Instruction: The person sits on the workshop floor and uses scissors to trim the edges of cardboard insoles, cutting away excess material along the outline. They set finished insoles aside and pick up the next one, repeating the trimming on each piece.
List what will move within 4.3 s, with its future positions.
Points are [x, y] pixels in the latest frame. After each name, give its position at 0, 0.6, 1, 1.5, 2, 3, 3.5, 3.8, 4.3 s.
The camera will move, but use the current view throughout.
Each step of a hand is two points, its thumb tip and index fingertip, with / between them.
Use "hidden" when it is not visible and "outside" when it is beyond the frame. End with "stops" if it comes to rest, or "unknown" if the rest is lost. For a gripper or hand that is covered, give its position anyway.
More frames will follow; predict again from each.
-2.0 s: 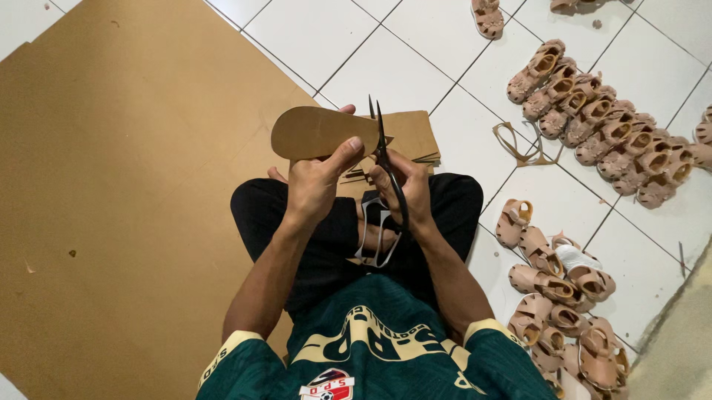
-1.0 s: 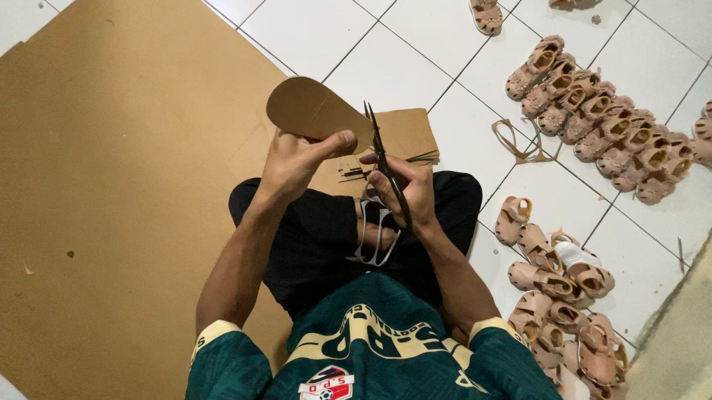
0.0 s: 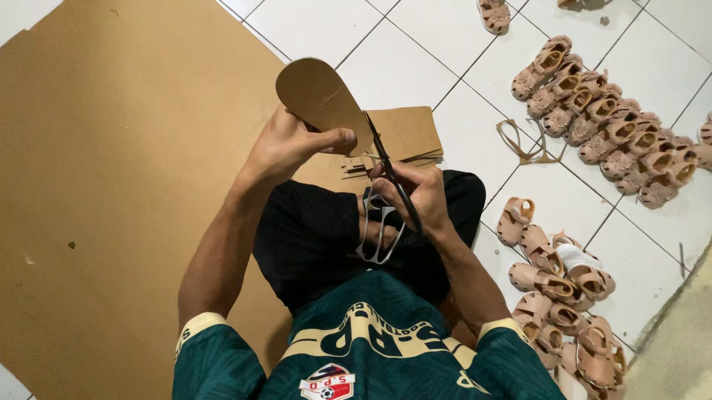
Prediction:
black scissors: [388, 168] [388, 172] [404, 162] [401, 178] [408, 185] [406, 189] [397, 202] [415, 192] [438, 149]
rounded cardboard insole: [323, 106] [324, 109] [315, 107] [317, 144] [322, 149] [352, 194] [353, 202] [346, 198] [362, 162]
left hand: [349, 135]/[341, 108] [349, 137]/[342, 110] [342, 126]/[337, 122] [346, 159]/[343, 146] [347, 169]/[346, 157] [348, 178]/[349, 165] [350, 187]/[350, 171] [354, 188]/[345, 161] [337, 165]/[317, 142]
right hand: [373, 184]/[374, 173] [375, 188]/[376, 185] [391, 176]/[387, 163] [384, 206]/[404, 169] [396, 217]/[407, 177] [386, 215]/[406, 178] [387, 233]/[402, 196] [396, 214]/[408, 179] [404, 162]/[422, 146]

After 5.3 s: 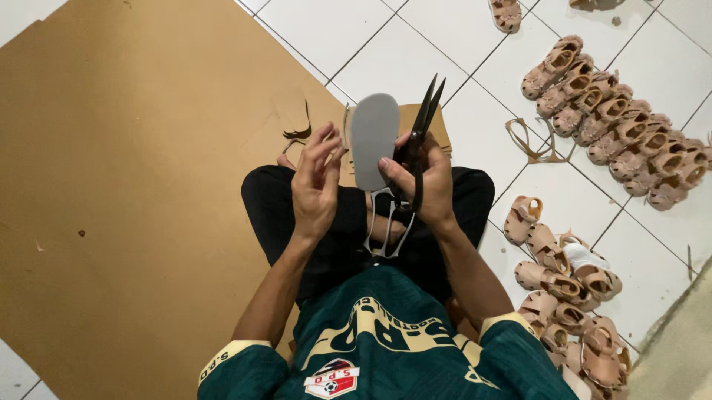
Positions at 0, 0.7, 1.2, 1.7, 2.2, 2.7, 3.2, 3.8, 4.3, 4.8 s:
black scissors: [416, 140] [394, 165] [401, 190] [404, 183] [424, 208] [427, 188] [421, 180] [387, 203] [377, 177] [381, 176]
rounded cardboard insole: [375, 141] [365, 164] [289, 103] stops
thin cardboard offcut strip: [294, 143] [294, 143] [294, 143] [329, 147] [561, 143] [567, 180] stops
cardboard sheet with traced insole outlines: [409, 124] [409, 124] [409, 124] [409, 124] [409, 124] [409, 124] [399, 132] [368, 92] [375, 86] [386, 92]
left hand: [340, 160]/[341, 140] [351, 147]/[350, 126] [283, 94]/[249, 88] [329, 137]/[329, 131] [465, 92]/[463, 53] [409, 221]/[436, 138] [384, 147]/[357, 106] [345, 107]/[343, 92] [329, 114]/[326, 101] [337, 120]/[335, 104]
right hand: [384, 163]/[399, 148] [377, 172]/[376, 166] [383, 192]/[384, 190] [387, 179]/[387, 176] [406, 205]/[406, 204] [405, 185]/[409, 182] [440, 173]/[391, 179] [375, 207]/[372, 205] [366, 183]/[362, 161] [370, 188]/[367, 172]

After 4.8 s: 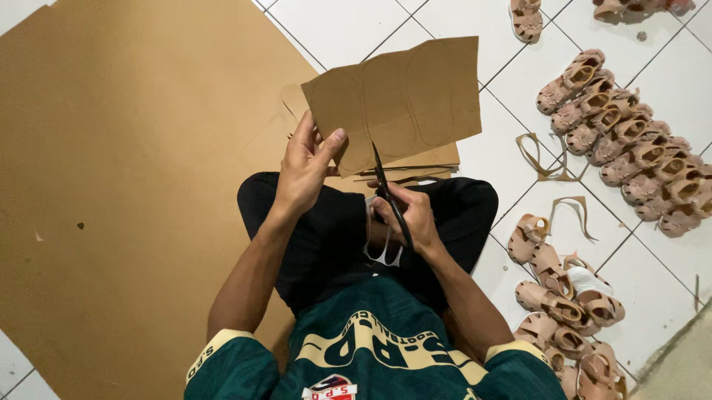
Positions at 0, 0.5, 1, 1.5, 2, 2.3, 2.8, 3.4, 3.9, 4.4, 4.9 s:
black scissors: [384, 189] [386, 190] [392, 191] [391, 193] [399, 200] [401, 202] [403, 201] [405, 208] [402, 208] [402, 188] [402, 182]
cardboard sheet with traced insole outlines: [395, 104] [397, 108] [407, 119] [405, 121] [413, 130] [415, 130] [415, 130] [417, 140] [415, 143] [420, 148] [419, 154]
left hand: [342, 131]/[341, 114] [343, 129]/[339, 109] [350, 141]/[342, 114] [349, 136]/[344, 110] [358, 147]/[354, 119] [360, 151]/[357, 125] [363, 147]/[361, 127] [368, 141]/[368, 132] [363, 136]/[364, 118] [372, 141]/[372, 123] [376, 148]/[375, 136]
right hand: [372, 201]/[370, 183] [375, 201]/[375, 194] [379, 199]/[378, 196] [378, 202]/[379, 203] [376, 195]/[376, 186] [378, 196]/[378, 185] [380, 195]/[383, 179] [382, 195]/[378, 187] [382, 196]/[381, 186] [382, 195]/[380, 176] [380, 191]/[381, 173]

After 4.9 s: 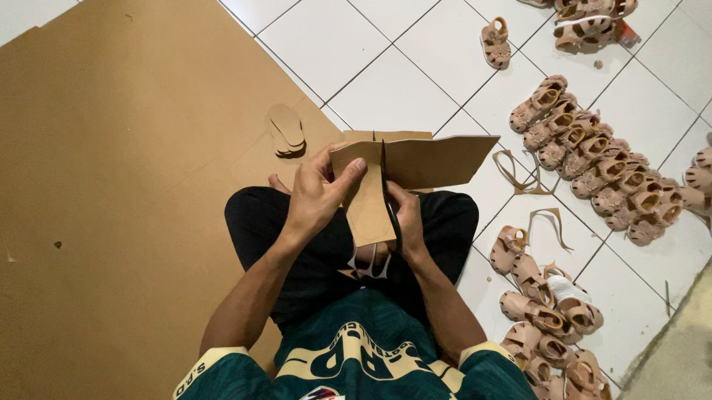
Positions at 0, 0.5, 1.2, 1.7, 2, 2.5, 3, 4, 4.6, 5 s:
black scissors: [387, 194] [388, 196] [386, 194] [388, 193] [384, 191] [384, 192] [384, 183] [374, 162] [379, 163] [380, 168]
cardboard sheet with traced insole outlines: [403, 167] [403, 172] [400, 174] [377, 184] [369, 189] [363, 189] [353, 171] [331, 160] [324, 160] [322, 154]
left hand: [362, 161]/[361, 150] [364, 166]/[365, 158] [361, 160]/[360, 168] [365, 161]/[364, 169] [362, 162]/[360, 172] [364, 162]/[353, 173] [333, 138]/[350, 125] [355, 149]/[334, 117] [351, 152]/[337, 115] [351, 151]/[341, 114]
right hand: [367, 204]/[367, 186] [373, 200]/[370, 187] [373, 198]/[373, 196] [376, 199]/[375, 191] [371, 200]/[372, 195] [372, 203]/[371, 199] [373, 191]/[367, 188] [365, 171]/[359, 170] [366, 178]/[360, 172] [366, 182]/[361, 171]

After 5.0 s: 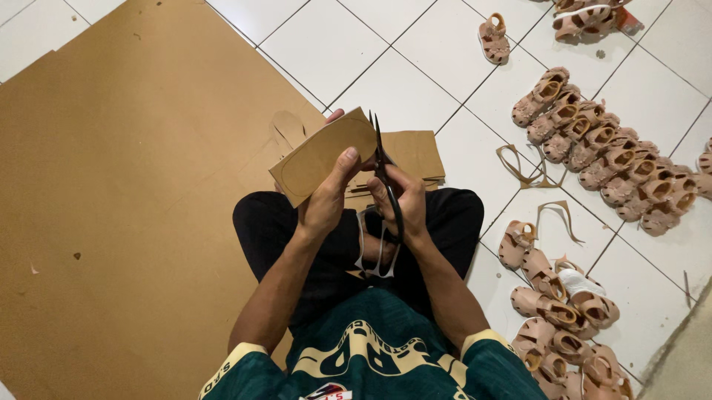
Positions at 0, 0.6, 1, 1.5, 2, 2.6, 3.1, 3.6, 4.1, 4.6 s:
black scissors: [382, 167] [383, 175] [370, 176] stops
cardboard sheet with traced insole outlines: [324, 156] [319, 150] [315, 139] [314, 147] [312, 149] [314, 147] [314, 141] [315, 131] [317, 135] [319, 136]
left hand: [352, 151]/[341, 116] [346, 150]/[342, 117] [339, 136]/[342, 140] [342, 147]/[344, 149] [341, 148]/[344, 148] [341, 150]/[345, 156] [343, 149]/[347, 156] [339, 142]/[339, 139] [339, 147]/[335, 149] [341, 149]/[341, 147]
right hand: [368, 181]/[364, 171] [368, 189]/[368, 181] [362, 182]/[355, 169] [358, 177]/[356, 171] [355, 180]/[358, 175] [358, 182]/[363, 187] [359, 183]/[357, 171] [360, 184]/[360, 177] [360, 180]/[357, 175] [361, 185]/[358, 182]

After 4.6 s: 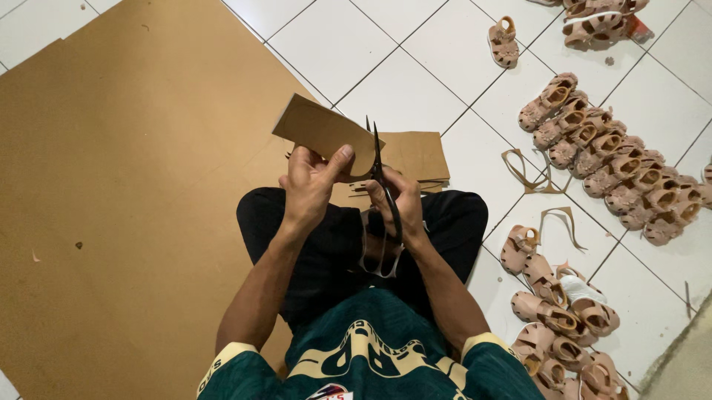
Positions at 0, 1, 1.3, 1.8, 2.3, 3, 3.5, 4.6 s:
black scissors: [378, 174] [384, 181] [376, 182] [377, 182] [380, 185] [376, 191] [382, 188] [389, 193]
cardboard sheet with traced insole outlines: [326, 133] [331, 126] [330, 123] [335, 133] [338, 134] [338, 140] [347, 151] [359, 166]
left hand: [347, 147]/[347, 146] [349, 146]/[346, 137] [339, 132]/[334, 113] [347, 146]/[341, 129] [347, 146]/[342, 118] [338, 140]/[335, 117] [349, 150]/[342, 123] [355, 150]/[353, 128]

